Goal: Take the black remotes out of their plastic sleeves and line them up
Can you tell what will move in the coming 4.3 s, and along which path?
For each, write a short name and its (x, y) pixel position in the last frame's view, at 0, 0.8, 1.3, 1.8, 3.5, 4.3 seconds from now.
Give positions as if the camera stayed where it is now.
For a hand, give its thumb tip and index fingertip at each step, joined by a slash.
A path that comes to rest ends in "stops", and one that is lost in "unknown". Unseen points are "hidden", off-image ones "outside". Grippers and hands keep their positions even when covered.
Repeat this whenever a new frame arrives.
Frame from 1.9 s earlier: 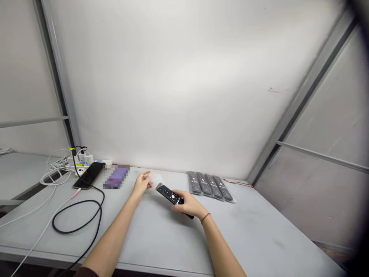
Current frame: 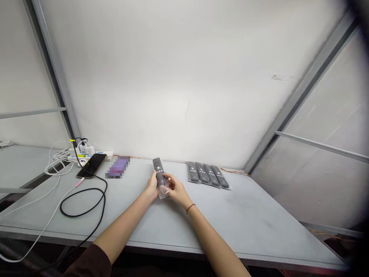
black remote control: (160, 172) (155, 169) (161, 167) (165, 168) (228, 176) (229, 178)
clear plastic sleeve: (163, 185) (158, 179) (162, 174) (166, 168) (229, 177) (229, 179)
left hand: (155, 171)/(165, 172) (155, 169)/(159, 169) (162, 168)/(166, 170) (166, 171)/(168, 172) (165, 178)/(167, 178) (166, 179)/(165, 180)
right hand: (164, 188)/(162, 176) (169, 189)/(161, 186) (164, 190)/(157, 187) (165, 188)/(162, 186) (233, 180)/(234, 180) (169, 179)/(171, 185)

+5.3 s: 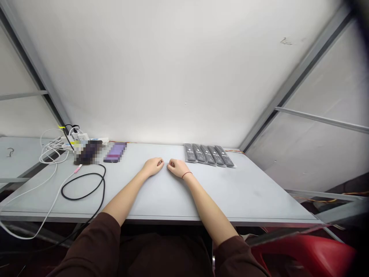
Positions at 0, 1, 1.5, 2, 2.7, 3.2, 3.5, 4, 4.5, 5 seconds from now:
black remote control: (190, 152) (186, 152) (165, 154) (157, 151) (162, 163) (171, 157) (169, 156) stops
clear plastic sleeve: (190, 154) (186, 153) (165, 156) (155, 144) (133, 140) (144, 160) (148, 158) (145, 153) stops
left hand: (163, 163)/(164, 165) (163, 164)/(164, 165) (163, 152)/(169, 160) (150, 142)/(157, 143) (127, 139)/(131, 136) (149, 154)/(146, 147) (154, 158)/(152, 153) (149, 157)/(149, 155) stops
right hand: (169, 166)/(169, 167) (186, 158)/(188, 157) (162, 161)/(168, 155) (153, 170)/(153, 168) (165, 176)/(166, 171) (169, 167)/(172, 165) (167, 165)/(170, 164) (167, 161)/(169, 163) stops

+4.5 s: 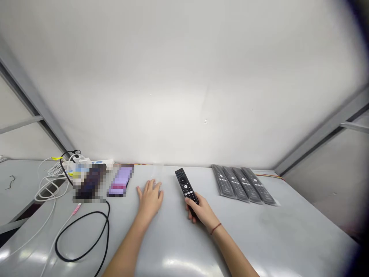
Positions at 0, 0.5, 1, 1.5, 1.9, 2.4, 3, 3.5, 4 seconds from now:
black remote control: (188, 190) (187, 193) (190, 197) (182, 202) (181, 208) (184, 198) (169, 184) (175, 204) (171, 195)
clear plastic sleeve: (155, 183) (153, 189) (146, 197) (147, 214) stops
left hand: (160, 192)/(161, 184) (160, 189)/(161, 182) (154, 191)/(155, 185) (172, 184)/(180, 184) (170, 184)/(176, 182) (182, 193)/(183, 191) (171, 184)/(170, 178) (178, 202)/(176, 200) (174, 204)/(171, 205)
right hand: (184, 198)/(188, 200) (184, 200)/(187, 200) (185, 201)/(189, 201) (186, 196)/(178, 204) (186, 203)/(177, 212) (185, 195)/(182, 200) (187, 200)/(187, 197) (188, 197)/(190, 193) (190, 198)/(190, 192)

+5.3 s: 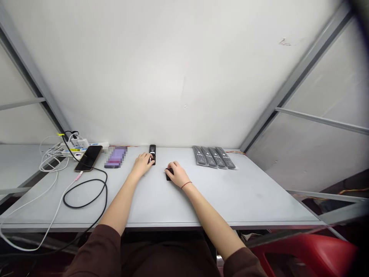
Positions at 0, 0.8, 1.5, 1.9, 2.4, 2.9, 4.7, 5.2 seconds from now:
black remote control: (199, 155) (199, 155) (198, 154) (180, 159) (168, 157) (159, 146) (166, 160) (166, 160)
clear plastic sleeve: (200, 157) (200, 157) (198, 155) (181, 161) (168, 159) (160, 149) hidden (140, 159)
black battery cover: (168, 174) (150, 170) stops
left hand: (153, 161)/(152, 159) (145, 161)/(146, 158) (144, 158)/(147, 154) (154, 156)/(158, 153) (167, 158)/(165, 155) (161, 153)/(160, 147) unknown
right hand: (167, 170)/(167, 170) (150, 184)/(151, 169) (198, 161)/(202, 159) (179, 162)/(179, 162) (164, 170)/(162, 170) (160, 172)/(160, 169) (165, 169)/(168, 169) (165, 170)/(168, 169)

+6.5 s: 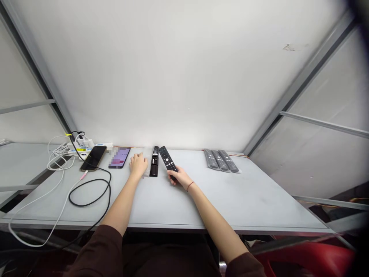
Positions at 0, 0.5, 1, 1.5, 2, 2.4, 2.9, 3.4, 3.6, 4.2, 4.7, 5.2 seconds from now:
black remote control: (169, 162) (170, 161) (170, 161) (169, 160) (170, 160) (162, 156) (170, 175) (171, 173) (170, 174) (162, 157) stops
black battery cover: hidden hidden (174, 173) (174, 172) (173, 173) (180, 173) (182, 169) (181, 172) (182, 173) (178, 171) (171, 174) (168, 174)
left hand: (146, 158)/(145, 154) (167, 156)/(170, 157) (166, 155)/(173, 163) (169, 158)/(170, 163) (169, 157)/(171, 161) (161, 153)/(163, 156) (170, 169)/(171, 167) (168, 191)/(169, 189) (168, 191)/(168, 188) (165, 167)/(164, 167) (164, 165)/(163, 165) (155, 157)/(157, 155)
right hand: (167, 171)/(170, 172) (175, 161)/(168, 168) (170, 166)/(170, 167) (172, 163)/(169, 166) (170, 165)/(167, 167) (173, 169)/(174, 170) (178, 168)/(178, 169) (180, 166)/(180, 167) (180, 167)/(180, 167) (177, 172)/(174, 167) (168, 174)/(168, 170) (168, 177)/(165, 170)

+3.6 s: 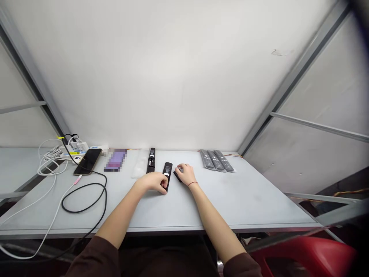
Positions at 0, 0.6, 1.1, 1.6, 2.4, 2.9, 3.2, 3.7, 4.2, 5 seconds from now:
black remote control: (166, 176) (158, 159) stops
black remote control: (206, 159) (206, 159) (206, 159) (206, 159) (206, 159) (206, 159) (205, 158) (202, 160) (182, 158) (160, 162)
clear plastic sleeve: (207, 161) (207, 161) (207, 161) (207, 161) (207, 161) (207, 161) (205, 159) (202, 161) (181, 162) (157, 151)
black battery cover: (178, 174) (174, 173) (168, 175) (165, 175) (157, 174) (157, 173) (159, 175) (159, 175) (159, 175) hidden
left hand: (165, 192)/(165, 190) (161, 169)/(161, 169) (160, 167)/(160, 167) (152, 159)/(153, 157) (137, 161)/(139, 157) (139, 160)/(139, 157) (142, 158)/(143, 156) (152, 159)/(155, 158) (165, 162)/(167, 162) (151, 150)/(158, 149)
right hand: (176, 168)/(176, 168) (173, 173)/(170, 169) (165, 176)/(165, 172) (165, 179)/(162, 171) (160, 182)/(158, 172) (163, 177)/(162, 167) (200, 164)/(209, 157) (198, 166)/(203, 162) (178, 164)/(177, 167) (159, 182)/(158, 179)

